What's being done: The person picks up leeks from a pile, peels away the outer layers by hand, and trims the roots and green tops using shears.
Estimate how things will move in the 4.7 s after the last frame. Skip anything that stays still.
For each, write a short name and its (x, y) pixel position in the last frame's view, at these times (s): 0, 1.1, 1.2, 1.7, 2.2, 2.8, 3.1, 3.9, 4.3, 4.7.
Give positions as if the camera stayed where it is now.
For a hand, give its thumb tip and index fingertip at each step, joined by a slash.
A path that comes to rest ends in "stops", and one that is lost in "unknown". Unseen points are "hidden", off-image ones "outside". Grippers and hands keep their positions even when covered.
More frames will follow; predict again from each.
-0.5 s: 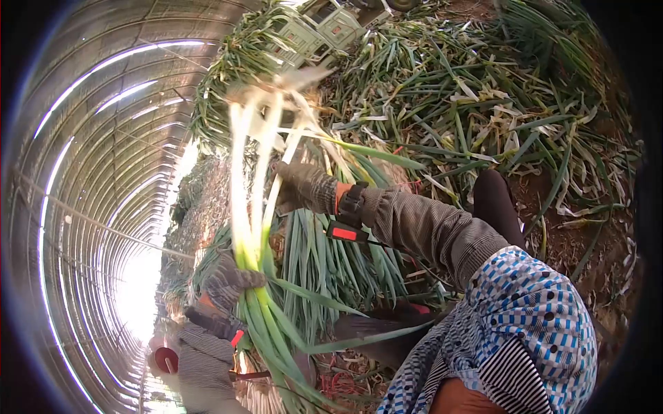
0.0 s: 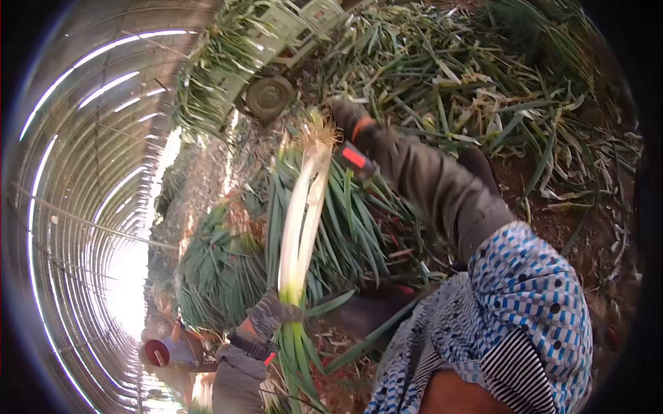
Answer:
bunch of leeks: (294, 264) (331, 286) (330, 286) (337, 288) (339, 286) (332, 285) (320, 256) (317, 24) (278, 96) (253, 156)
pale strip of leek skin: hidden (378, 79) (360, 105) hidden hidden hidden hidden hidden hidden hidden
left hand: (300, 309)/(296, 291) (347, 316)/(339, 304) (347, 315)/(338, 301) (352, 321)/(346, 306) (353, 317)/(347, 302) (351, 318)/(347, 299) (341, 302)/(348, 266) (279, 207)/(302, 193) unknown
right hand: (325, 122)/(321, 120) (356, 109)/(365, 101) (353, 132)/(354, 116) (383, 110)/(386, 103) (356, 208)/(356, 207) (397, 152)/(386, 151) (279, 193)/(259, 199) outside unknown

